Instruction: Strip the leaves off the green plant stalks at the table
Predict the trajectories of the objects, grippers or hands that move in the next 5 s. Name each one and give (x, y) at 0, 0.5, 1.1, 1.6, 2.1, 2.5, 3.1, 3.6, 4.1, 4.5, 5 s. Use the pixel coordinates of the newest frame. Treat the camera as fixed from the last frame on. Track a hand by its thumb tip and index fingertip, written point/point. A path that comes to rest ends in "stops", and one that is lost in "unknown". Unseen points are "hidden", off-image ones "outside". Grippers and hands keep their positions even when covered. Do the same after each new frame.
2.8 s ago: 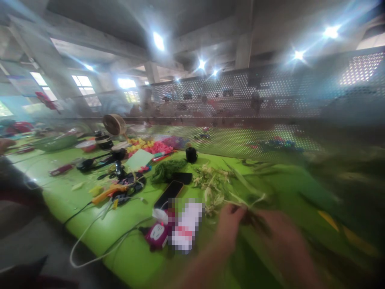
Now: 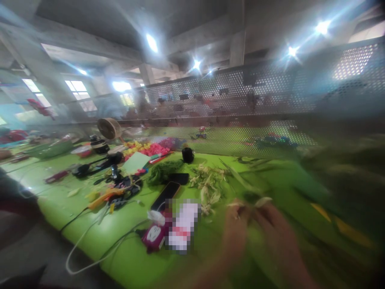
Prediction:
left hand: (251, 206)/(249, 211) (248, 207)/(249, 208) (248, 209)/(245, 211) (246, 213)/(249, 211) (249, 211)/(250, 210) (249, 210)/(251, 211) (254, 212)/(258, 212) (261, 222)/(268, 226) (247, 207)/(248, 211) (245, 205)/(249, 209) (254, 213)/(252, 215)

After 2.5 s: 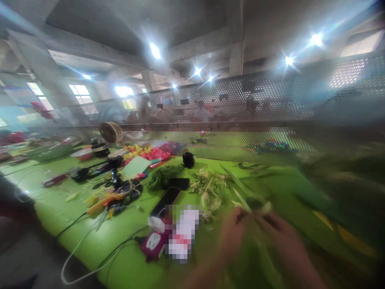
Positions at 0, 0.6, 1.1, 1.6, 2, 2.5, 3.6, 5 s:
leafy green plant stalk: (251, 212) (252, 216) (257, 218) (251, 214) (248, 211) (254, 215) (251, 214) (246, 215)
left hand: (251, 217)/(253, 219) (256, 219)/(260, 220) (263, 230)/(271, 235) (249, 214)/(249, 219) (247, 212)/(251, 217) (256, 220)/(254, 223) (252, 219)/(251, 219) (249, 216)/(246, 223)
right hand: (257, 216)/(253, 215) (260, 216)/(257, 216) (260, 216)/(262, 222) (256, 216)/(256, 219) (253, 220)/(252, 222) (259, 218)/(258, 218) (259, 217)/(259, 222) (254, 231)/(249, 227)

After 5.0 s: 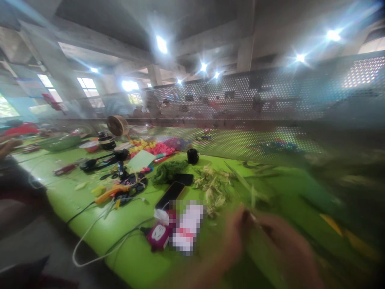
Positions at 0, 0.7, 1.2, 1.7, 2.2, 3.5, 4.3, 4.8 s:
leafy green plant stalk: (251, 214) (252, 213) (248, 209) (250, 212) (258, 215) (253, 213) (258, 213) (260, 214)
left hand: (254, 215)/(251, 221) (252, 212)/(251, 215) (248, 206)/(245, 210) (254, 212)/(248, 216) (258, 220)/(258, 220) (251, 220)/(252, 221) (261, 229)/(264, 231) (266, 230)/(265, 231)
right hand: (260, 229)/(254, 225) (262, 219)/(260, 219) (261, 222)/(256, 212) (261, 226)/(256, 220) (265, 217)/(264, 217) (261, 221)/(259, 219) (264, 220)/(263, 220) (263, 217)/(264, 219)

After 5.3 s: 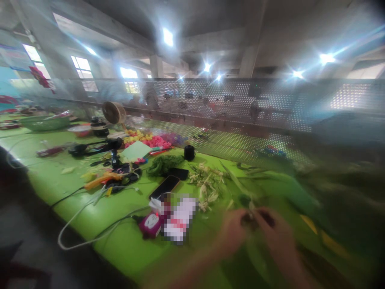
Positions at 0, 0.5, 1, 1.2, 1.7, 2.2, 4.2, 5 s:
leafy green plant stalk: (251, 213) (249, 208) (248, 208) (247, 210) (249, 213) (247, 213) (239, 208) (240, 210)
left hand: (252, 224)/(254, 226) (248, 212)/(248, 216) (254, 220)/(252, 220) (252, 219)/(251, 221) (246, 221)/(247, 223) (248, 224)/(248, 223) (240, 200)/(238, 201) (245, 208)/(243, 207)
right hand: (254, 212)/(255, 213) (257, 210)/(255, 213) (261, 211)/(258, 209) (254, 216)/(253, 219) (253, 216)/(255, 219) (254, 217)/(252, 218) (240, 222)/(240, 218) (243, 225)/(243, 222)

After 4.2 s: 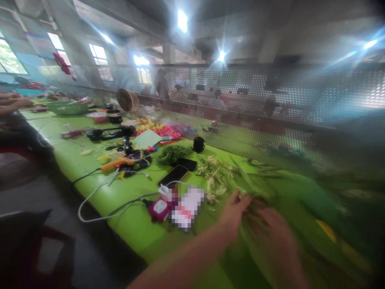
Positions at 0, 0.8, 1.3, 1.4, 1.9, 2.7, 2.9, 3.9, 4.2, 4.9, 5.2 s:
leafy green plant stalk: (250, 205) (250, 207) (249, 207) (249, 206) (251, 206) (254, 207) (257, 209) (258, 219) (262, 215) (255, 208) (256, 208)
left hand: (252, 197)/(249, 197) (256, 205)/(254, 204) (254, 204)/(251, 205) (252, 202)/(249, 205) (251, 199)/(249, 201) (255, 204)/(253, 208) (260, 211)/(259, 214) (265, 237)/(268, 241) (269, 227)/(275, 235) (255, 204)/(253, 209) (256, 207)/(254, 213)
right hand: (250, 218)/(250, 214) (253, 222)/(252, 219) (254, 221)/(254, 223) (251, 224)/(251, 225) (257, 219)/(260, 213) (264, 216)/(263, 220) (269, 211)/(267, 213) (267, 213)/(266, 216) unknown

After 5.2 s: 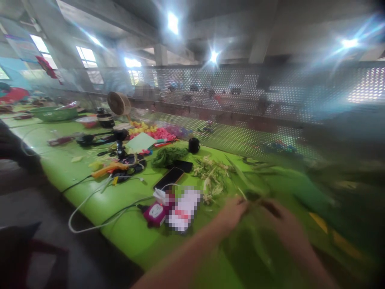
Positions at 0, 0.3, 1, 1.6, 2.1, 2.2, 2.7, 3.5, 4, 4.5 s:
left hand: (251, 204)/(249, 210) (261, 212)/(258, 220) (251, 202)/(248, 209) (252, 200)/(250, 201) (254, 206)/(252, 204) (254, 205)/(250, 204) (255, 205)/(250, 205) (255, 205)/(253, 206) (255, 203)/(254, 204) (255, 201)/(253, 206)
right hand: (261, 207)/(258, 207) (266, 206)/(265, 213) (254, 213)/(253, 219) (258, 209)/(260, 212) (255, 215)/(255, 222) (255, 215)/(256, 223) (257, 208)/(256, 207) (258, 210)/(255, 209) (258, 212)/(254, 212) (260, 208)/(254, 210)

